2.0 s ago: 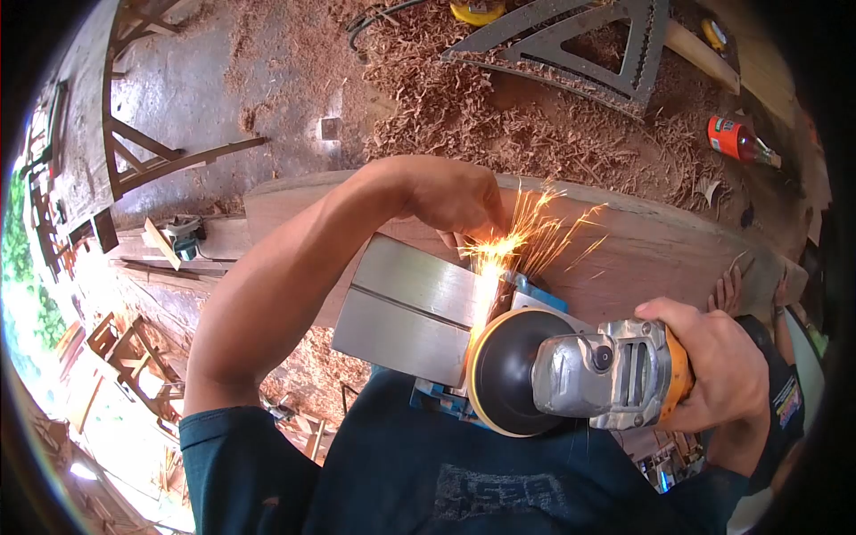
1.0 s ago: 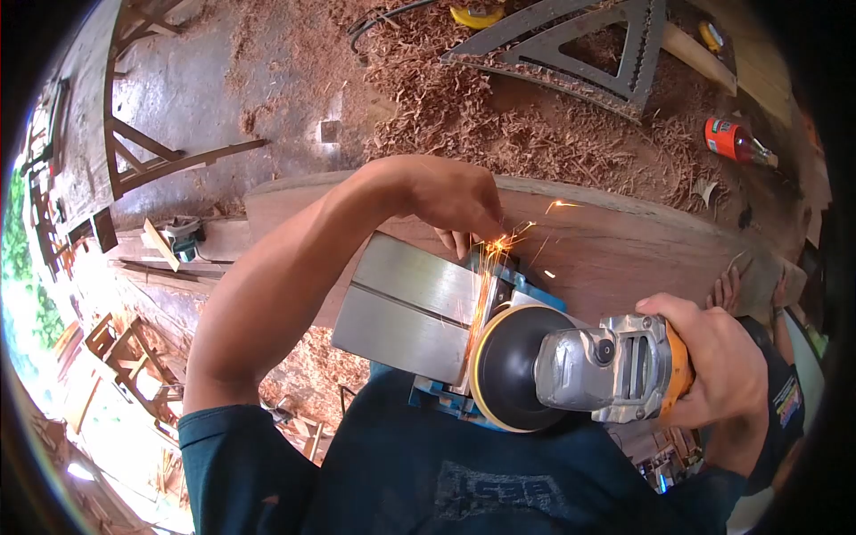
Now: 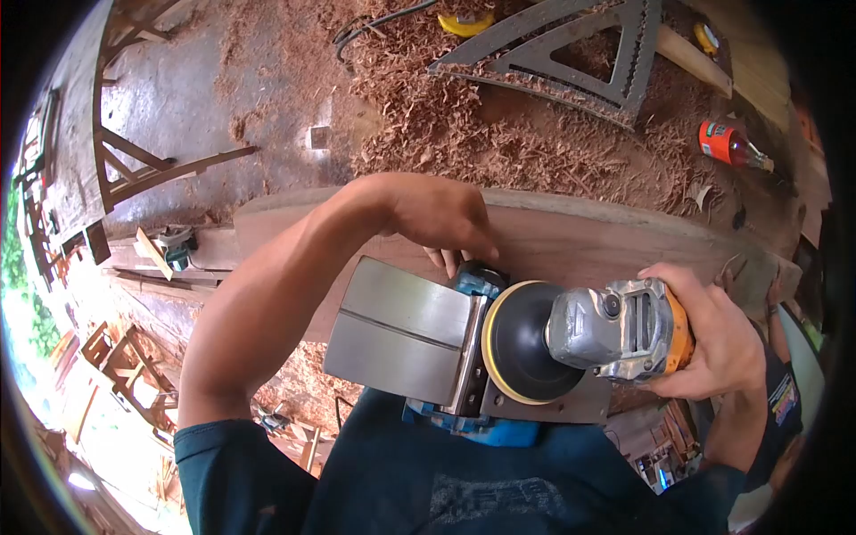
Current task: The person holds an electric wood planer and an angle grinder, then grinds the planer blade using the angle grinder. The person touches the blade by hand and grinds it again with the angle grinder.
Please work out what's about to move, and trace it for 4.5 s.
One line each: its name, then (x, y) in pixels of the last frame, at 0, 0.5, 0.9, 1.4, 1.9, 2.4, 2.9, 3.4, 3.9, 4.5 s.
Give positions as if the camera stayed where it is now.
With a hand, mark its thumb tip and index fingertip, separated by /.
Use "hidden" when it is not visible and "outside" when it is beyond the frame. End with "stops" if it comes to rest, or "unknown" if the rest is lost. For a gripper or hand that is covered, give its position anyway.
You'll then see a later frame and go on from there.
orange and silver angle grinder: (599, 330) (596, 326) (591, 336) (592, 332) (590, 346) (590, 346) (588, 337) (593, 314) (612, 310) (600, 307)
left hand: (498, 258)/(480, 266) (492, 269)/(484, 269) (486, 266)/(478, 272) (493, 261)/(479, 272) (485, 265)/(470, 269) (485, 263)/(468, 269) (509, 246)/(474, 267) (508, 233)/(479, 260) (494, 273)/(481, 268) (492, 256)/(476, 265)
right hand: (642, 385)/(646, 277) (639, 377)/(640, 268) (634, 384)/(634, 277) (637, 378)/(634, 272) (636, 395)/(634, 285) (632, 402)/(634, 287) (634, 383)/(629, 275) (636, 366)/(634, 258) (655, 365)/(655, 261) (643, 361)/(640, 255)

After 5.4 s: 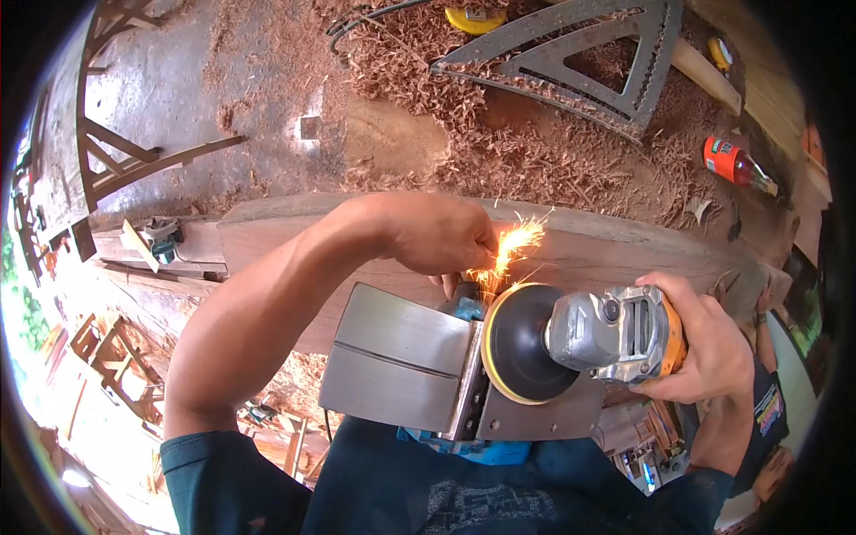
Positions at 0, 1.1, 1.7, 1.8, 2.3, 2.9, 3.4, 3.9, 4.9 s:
orange and silver angle grinder: (599, 334) (602, 326) (598, 339) (598, 341) (595, 356) (594, 356) (591, 362) (594, 352) (602, 337)
left hand: (495, 262)/(462, 270) (493, 261)/(482, 275) (492, 274)/(472, 276) (486, 274)/(468, 274) (483, 289)/(473, 284) (481, 288)/(480, 288) (479, 294)/(473, 287) (481, 287)/(481, 285) (509, 245)/(489, 269)
right hand: (637, 388)/(644, 285) (640, 376)/(647, 274) (636, 388)/(644, 285) (637, 390)/(644, 288) (633, 410)/(641, 306) (635, 415)/(640, 307) (630, 419)/(637, 309) (628, 406)/(639, 304) (640, 390)/(651, 288)

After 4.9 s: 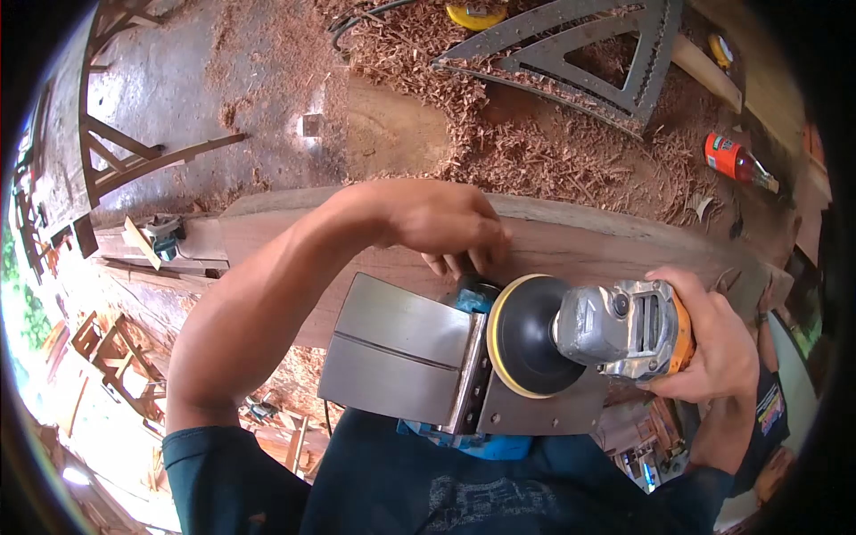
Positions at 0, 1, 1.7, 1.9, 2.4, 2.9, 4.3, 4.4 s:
orange and silver angle grinder: (605, 329) (600, 337) (597, 341) (598, 336) (596, 348) (594, 360) (586, 411) (586, 412)
left hand: (511, 236)/(491, 261) (367, 180)/(414, 234) (378, 169)/(459, 258) (378, 169)/(458, 260) (378, 170)/(459, 259) (379, 170)/(460, 259) stops
right hand: (643, 383)/(653, 279) (638, 388)/(645, 283) (638, 390)/(642, 284) (638, 387)/(643, 282) (633, 406)/(641, 297) (631, 418)/(640, 308) (624, 445)/(639, 359) (620, 448)/(638, 361)

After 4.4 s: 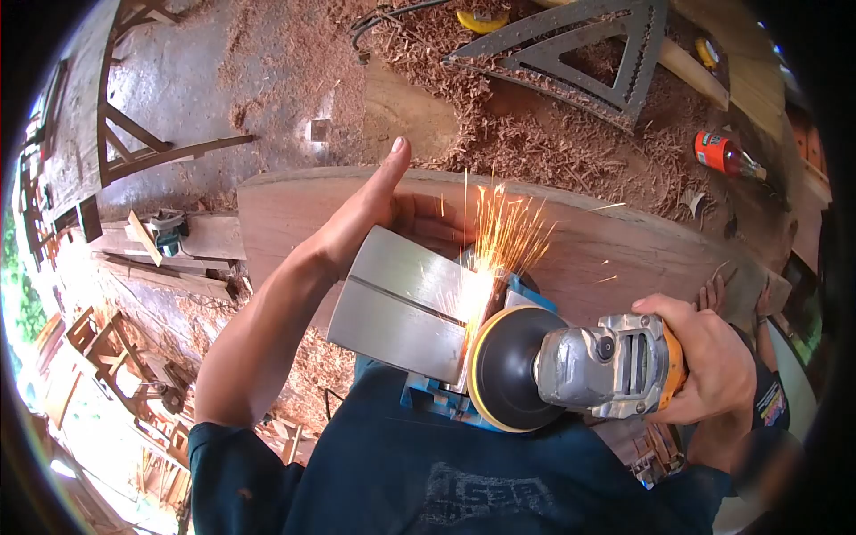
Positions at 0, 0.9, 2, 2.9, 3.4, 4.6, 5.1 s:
orange and silver angle grinder: (595, 365) (593, 381) (596, 339) (619, 306) (605, 290) (599, 284) (600, 294)
left hand: (403, 138)/(466, 230) (404, 140)/(466, 229) (400, 136)/(473, 224) (504, 250)/(487, 248) (508, 188)/(482, 243) (513, 156)/(492, 219) (513, 159)/(488, 225)
right hand: (632, 407)/(641, 305) (633, 419)/(642, 319) (640, 383)/(639, 279) (651, 356)/(661, 257) (642, 339)/(642, 239) (639, 331)/(635, 228) (638, 346)/(638, 245)

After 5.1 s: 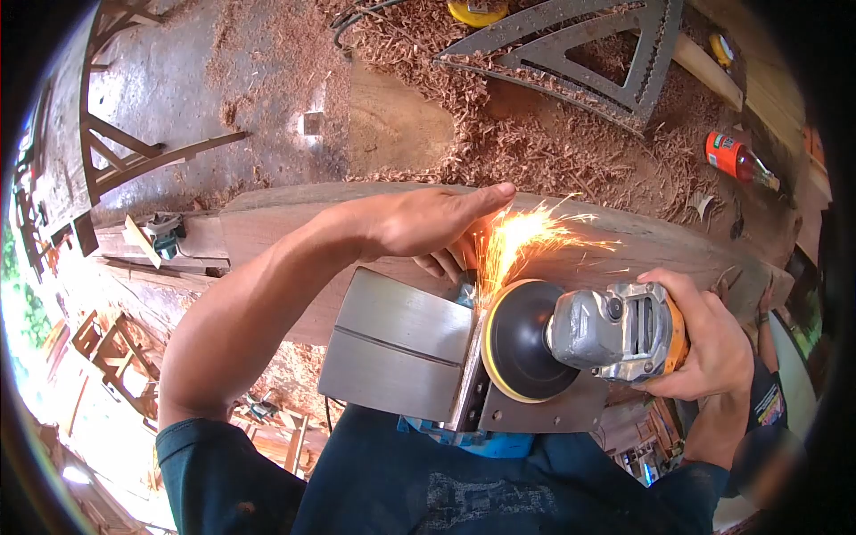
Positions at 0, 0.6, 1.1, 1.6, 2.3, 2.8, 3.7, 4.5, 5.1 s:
orange and silver angle grinder: (601, 332) (598, 348) (598, 359) (595, 372) (591, 390) (590, 402) (582, 427) (624, 365) (605, 325)
left hand: (512, 185)/(485, 248) (515, 196)/(477, 248) (517, 219)/(482, 246) (509, 258)/(477, 269) (479, 273)/(476, 269) (487, 274)/(478, 266) (487, 268)/(475, 268) (494, 281)/(480, 275) (499, 253)/(479, 266)
right hand: (635, 385)/(645, 282) (634, 395)/(644, 295) (633, 399)/(644, 304) (635, 414)/(643, 319) (631, 425)/(645, 334) (621, 444)/(643, 351) (618, 458)/(639, 374) (654, 416)/(681, 320) (639, 376)/(649, 273)

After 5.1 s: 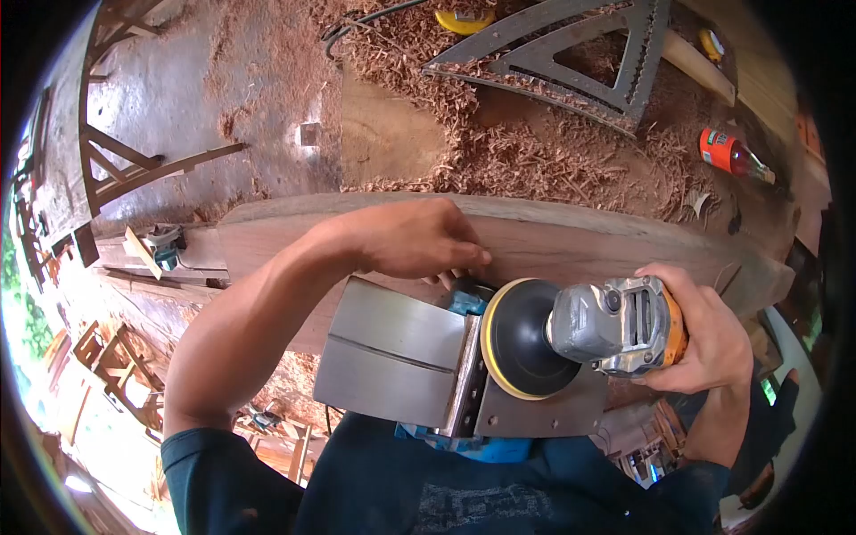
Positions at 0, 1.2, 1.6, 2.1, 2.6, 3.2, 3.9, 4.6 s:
orange and silver angle grinder: (599, 328) (594, 325) (594, 334) (592, 349) (590, 367) (588, 384) (584, 402) (580, 416)
left hand: (490, 259)/(472, 272) (496, 243)/(479, 264) (497, 246)/(474, 266) (481, 269)/(469, 271) (478, 271)/(469, 274) (474, 267)/(452, 272) (478, 265)/(464, 272) (469, 263)/(447, 267)
right hand: (635, 377)/(641, 274) (634, 377)/(637, 270) (635, 389)/(638, 283) (633, 391)/(639, 289) (632, 405)/(638, 307) (630, 422)/(638, 326) (624, 435)/(638, 343) (617, 450)/(636, 359)

